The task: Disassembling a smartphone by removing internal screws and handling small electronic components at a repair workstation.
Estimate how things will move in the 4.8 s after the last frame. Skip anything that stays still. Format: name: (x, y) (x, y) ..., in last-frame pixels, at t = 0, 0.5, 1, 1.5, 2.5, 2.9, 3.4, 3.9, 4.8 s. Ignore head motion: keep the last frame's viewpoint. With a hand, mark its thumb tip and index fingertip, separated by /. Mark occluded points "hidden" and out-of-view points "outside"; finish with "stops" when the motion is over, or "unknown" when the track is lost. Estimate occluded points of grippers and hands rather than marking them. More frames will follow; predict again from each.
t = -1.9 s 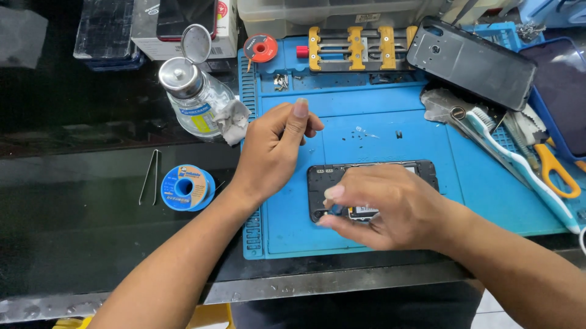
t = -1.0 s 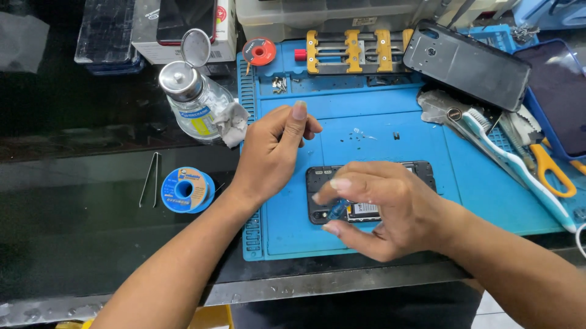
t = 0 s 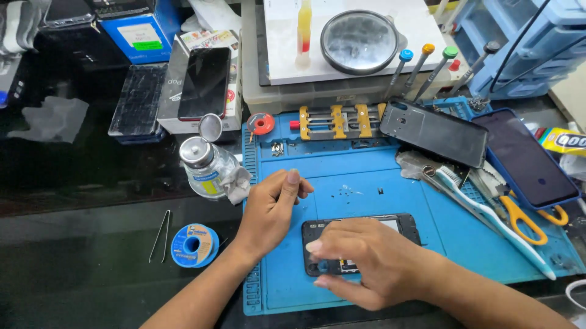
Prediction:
blue precision screwdriver: (323, 265) (322, 263) (324, 259) (324, 259) (368, 169) (418, 161) (442, 177) stops
left hand: (295, 173)/(311, 196) (295, 174)/(311, 197) (296, 174)/(311, 197) (296, 174)/(312, 197) (317, 198)/(325, 196) stops
right hand: (317, 281)/(310, 250) (316, 282)/(307, 248) (316, 283)/(317, 241) (317, 278)/(314, 240) (356, 188)/(374, 131) (398, 166)/(428, 120) (420, 179)/(453, 141) (417, 182)/(447, 141) (414, 189)/(451, 141)

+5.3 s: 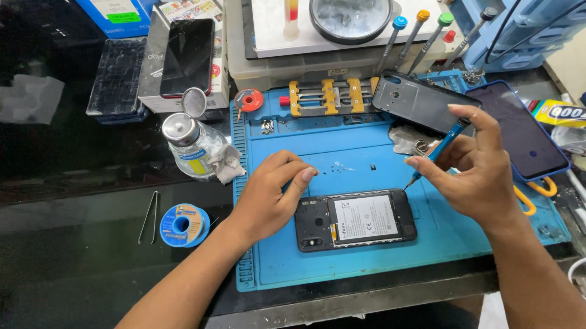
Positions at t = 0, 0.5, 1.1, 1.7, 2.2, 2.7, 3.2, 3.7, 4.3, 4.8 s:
blue precision screwdriver: (438, 151) (402, 172) (402, 178) (403, 177) (446, 156) (440, 160) (433, 165) (433, 161) stops
left hand: (309, 173)/(318, 174) (355, 215)/(348, 200) (355, 214)/(346, 210) (358, 219)/(351, 201) (343, 200)/(339, 190) (342, 199)/(338, 191) (341, 198)/(338, 191) (340, 197)/(337, 190) stops
right hand: (411, 163)/(451, 112) (383, 190)/(429, 137) (376, 199)/(428, 149) (381, 197)/(433, 147) (421, 168)/(461, 122) (415, 171)/(451, 129) (415, 184)/(436, 141) stops

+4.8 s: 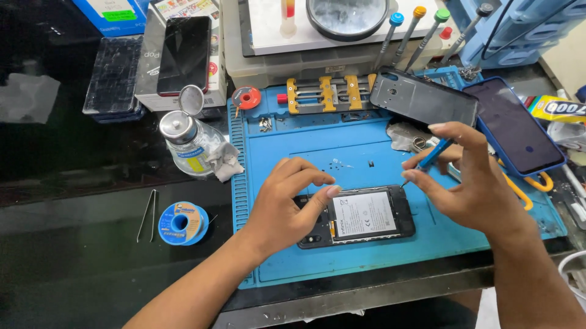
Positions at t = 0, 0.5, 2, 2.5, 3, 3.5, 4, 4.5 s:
blue precision screwdriver: (431, 156) (435, 156) (430, 156) (432, 156) (428, 154) (378, 122) (364, 134) (364, 134)
left hand: (336, 191)/(333, 185) (332, 188)/(330, 184) (327, 181)/(327, 181) (325, 180)/(326, 180) (324, 179)/(324, 179) (312, 167)/(315, 168) stops
right hand: (408, 181)/(435, 134) (407, 181)/(437, 130) (411, 181)/(431, 135) (407, 181)/(438, 131) (412, 175)/(435, 125) (361, 143)/(391, 75) (349, 151)/(368, 99) (349, 151)/(370, 95)

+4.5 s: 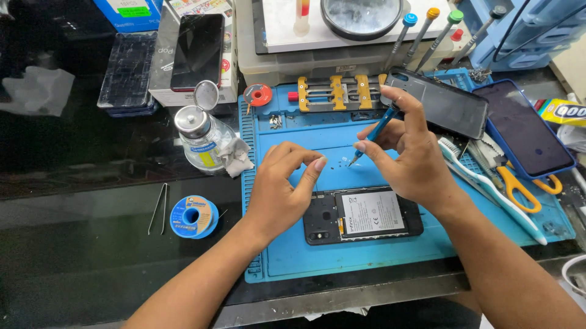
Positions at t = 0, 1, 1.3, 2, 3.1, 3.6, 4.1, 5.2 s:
blue precision screwdriver: (375, 132) (386, 152) (389, 151) (389, 152) (455, 159) (448, 158) (430, 161) (428, 157)
left hand: (322, 162)/(324, 163) (355, 201)/(350, 192) (353, 198)/(349, 193) (352, 200)/(348, 191) (345, 188)/(344, 183) stops
right hand: (360, 149)/(382, 93) (370, 157)/(396, 111) (374, 156)/(401, 109) (372, 160)/(399, 108) (428, 168)/(480, 124) (420, 170)/(466, 125) (408, 182)/(434, 140) (406, 183)/(433, 136)

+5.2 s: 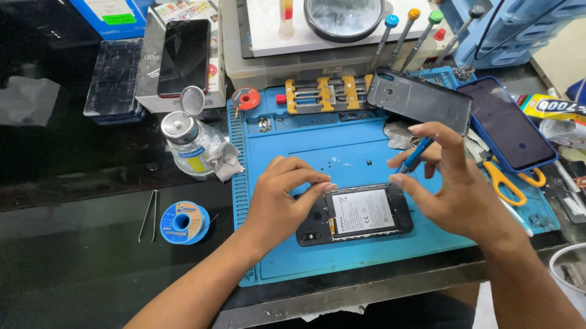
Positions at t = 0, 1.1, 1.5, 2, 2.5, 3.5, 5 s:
blue precision screwdriver: (414, 155) (392, 167) (386, 169) (385, 168) (464, 174) (459, 182) (434, 176)
left hand: (331, 186)/(330, 183) (339, 196)/(335, 190) (340, 197)/(335, 190) (340, 197)/(337, 189) (334, 194)/(334, 184) (333, 190)/(332, 184) (337, 194)/(329, 192)
right hand: (394, 181)/(418, 134) (365, 182)/(424, 132) (358, 185)/(411, 133) (356, 186)/(407, 135) (432, 184)/(495, 140) (431, 194)/(483, 158) (414, 198)/(441, 153)

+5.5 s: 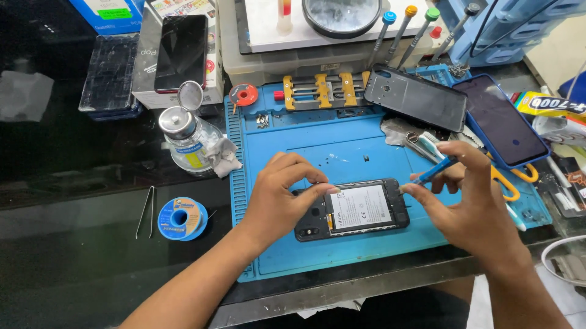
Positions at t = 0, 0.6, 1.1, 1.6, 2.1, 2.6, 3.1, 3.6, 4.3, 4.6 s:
blue precision screwdriver: (431, 172) (411, 177) (385, 176) (383, 177) (467, 186) (465, 192) (445, 192) (443, 182) stops
left hand: (335, 189)/(326, 187) (342, 200)/(326, 193) (344, 205)/(327, 195) (344, 204)/(330, 191) (336, 187)/(327, 183) (332, 183)/(327, 184) (334, 183)/(328, 185) (332, 181)/(328, 184) (328, 176)/(323, 182) (326, 175)/(323, 181)
right hand: (411, 193)/(438, 149) (377, 191)/(447, 148) (352, 192)/(414, 148) (350, 193)/(411, 149) (437, 189)/(501, 153) (437, 197)/(499, 162) (419, 210)/(462, 171) (410, 201)/(451, 158) (413, 204)/(454, 165) (420, 204)/(451, 163)

